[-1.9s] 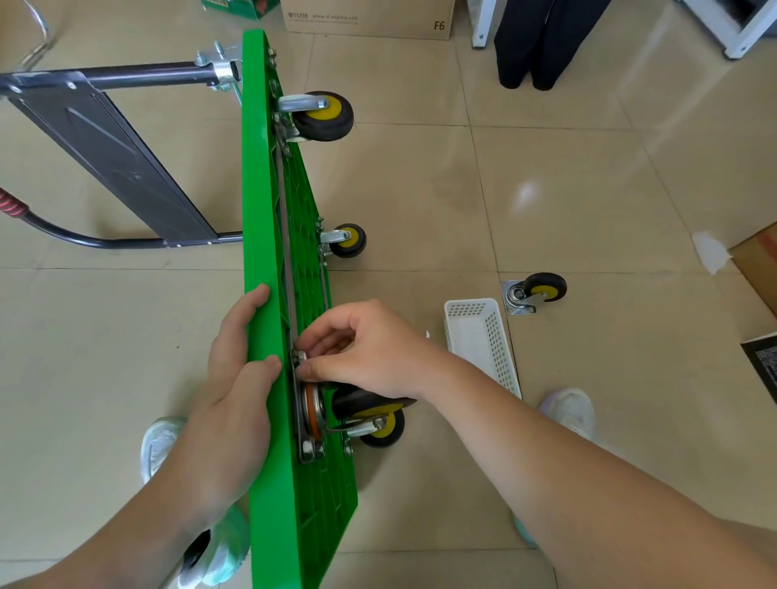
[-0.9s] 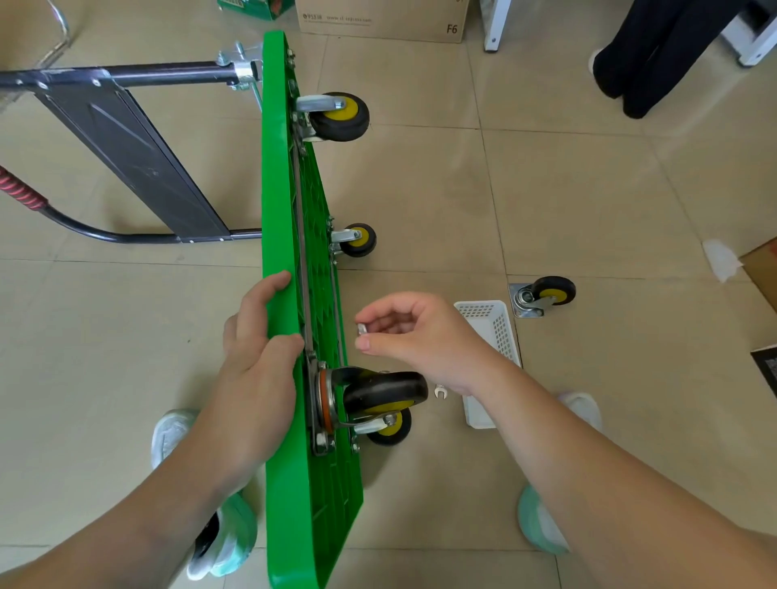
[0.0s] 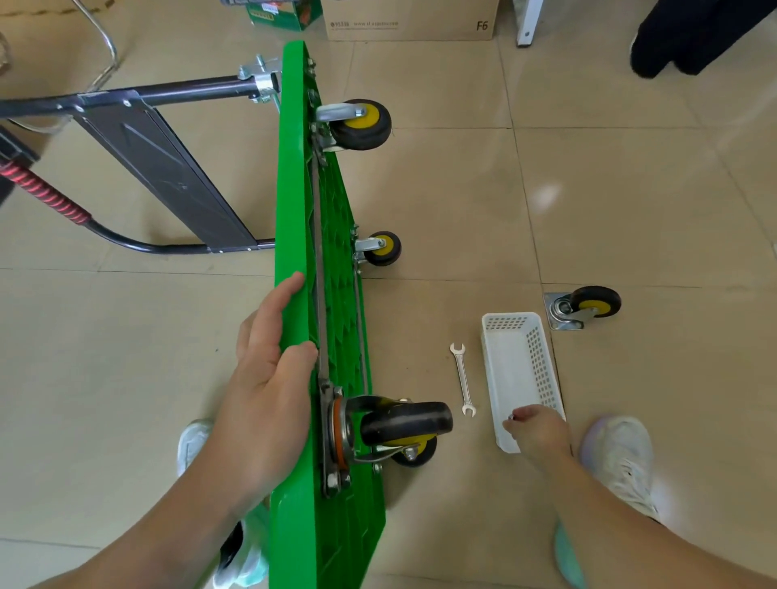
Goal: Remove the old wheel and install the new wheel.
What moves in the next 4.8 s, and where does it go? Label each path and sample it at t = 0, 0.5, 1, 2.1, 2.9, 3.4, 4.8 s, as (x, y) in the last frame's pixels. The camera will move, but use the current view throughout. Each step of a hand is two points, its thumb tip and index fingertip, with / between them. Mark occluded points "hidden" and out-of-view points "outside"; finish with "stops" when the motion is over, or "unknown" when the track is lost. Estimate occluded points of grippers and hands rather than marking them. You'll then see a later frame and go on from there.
left hand: (296, 348)/(297, 269) (299, 347)/(301, 269) (298, 348)/(302, 269) (302, 341)/(301, 270) (292, 293)/(278, 227) (291, 276)/(278, 216) (294, 275)/(279, 217)
right hand: (506, 424)/(511, 417) (491, 381)/(491, 380) (328, 377)/(368, 391) (333, 385)/(345, 391) (327, 386)/(342, 395) (329, 386)/(336, 391) (342, 395)/(338, 388)

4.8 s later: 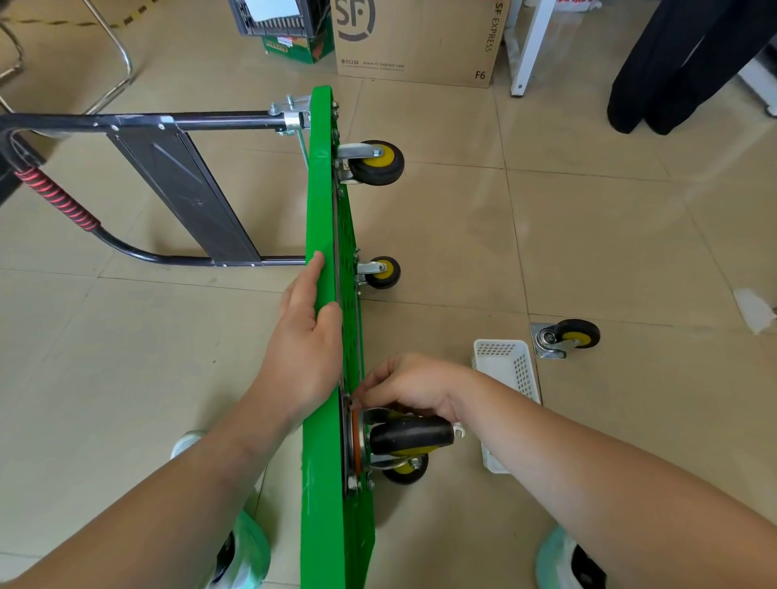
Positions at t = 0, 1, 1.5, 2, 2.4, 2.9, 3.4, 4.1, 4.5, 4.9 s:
small steel nut: (354, 402) (355, 398) (463, 376) (509, 457) stops
right hand: (355, 408)/(351, 402) (355, 409)/(350, 394) (460, 385)/(464, 374) (506, 442)/(511, 432) (412, 486)/(416, 475) (353, 484)/(351, 487) (353, 485)/(350, 480) (353, 487)/(349, 479) (354, 487)/(351, 482) (353, 488)/(348, 476)

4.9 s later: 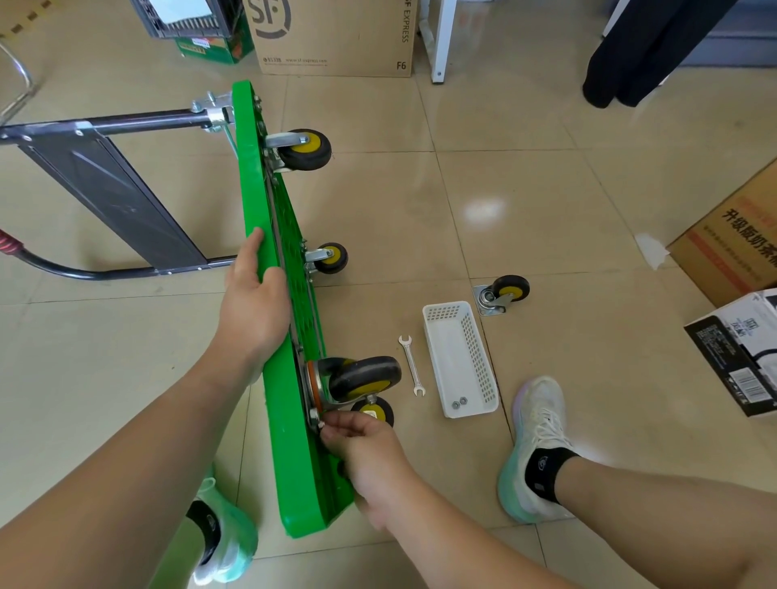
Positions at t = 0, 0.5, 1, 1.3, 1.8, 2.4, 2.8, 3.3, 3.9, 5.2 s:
small steel nut: (318, 418) (318, 419) (319, 419) (324, 423) (417, 408) (440, 369) stops
right hand: (317, 430)/(312, 422) (318, 430)/(314, 421) (317, 428)/(315, 422) (320, 432)/(316, 425) (412, 410)/(417, 404) (434, 410)/(433, 410) (313, 405)/(306, 438) (310, 406)/(301, 421) (312, 405)/(307, 420) (307, 414)/(308, 415)

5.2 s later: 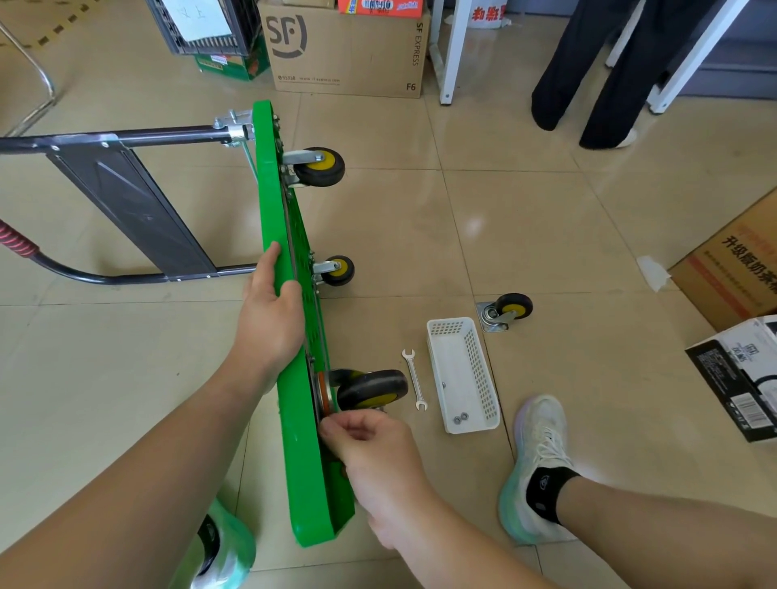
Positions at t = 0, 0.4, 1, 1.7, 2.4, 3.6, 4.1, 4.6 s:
black and yellow swivel caster (old wheel): (363, 390) (363, 390) (363, 390) (363, 390) (358, 393) (433, 366) hidden hidden
small steel nut: (325, 425) (327, 421) (383, 418) (464, 413) hidden hidden (448, 413) (448, 413)
right hand: (317, 424)/(318, 425) (320, 428)/(319, 424) (381, 428)/(384, 417) (467, 408)/(476, 403) (354, 428)/(340, 356) (423, 394)/(419, 347) unknown

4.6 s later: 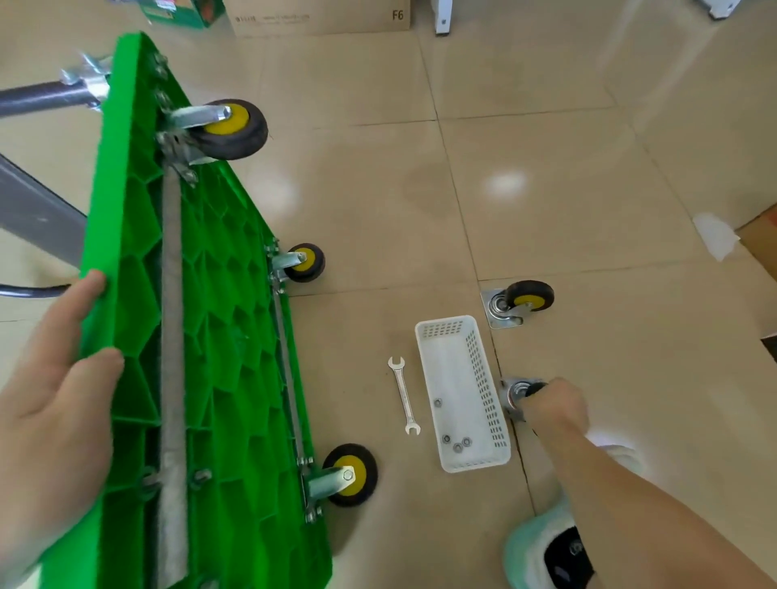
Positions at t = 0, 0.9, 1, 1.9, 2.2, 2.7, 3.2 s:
black and yellow swivel caster (old wheel): hidden (521, 403) (524, 404) (524, 405) (525, 404) (496, 351) (388, 377)

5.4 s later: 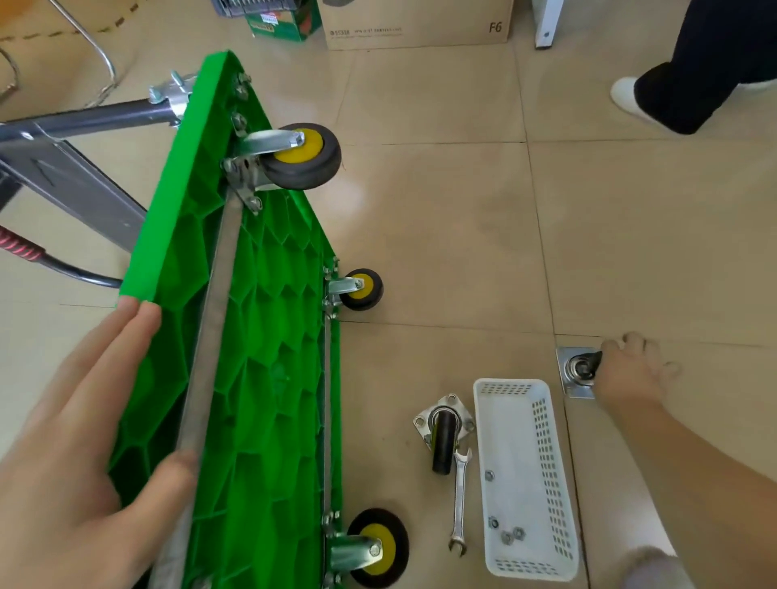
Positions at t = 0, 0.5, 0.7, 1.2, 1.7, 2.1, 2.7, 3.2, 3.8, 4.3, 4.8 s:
black and yellow swivel caster (new wheel): hidden hidden hidden (577, 331) (422, 550) outside outside outside outside outside outside

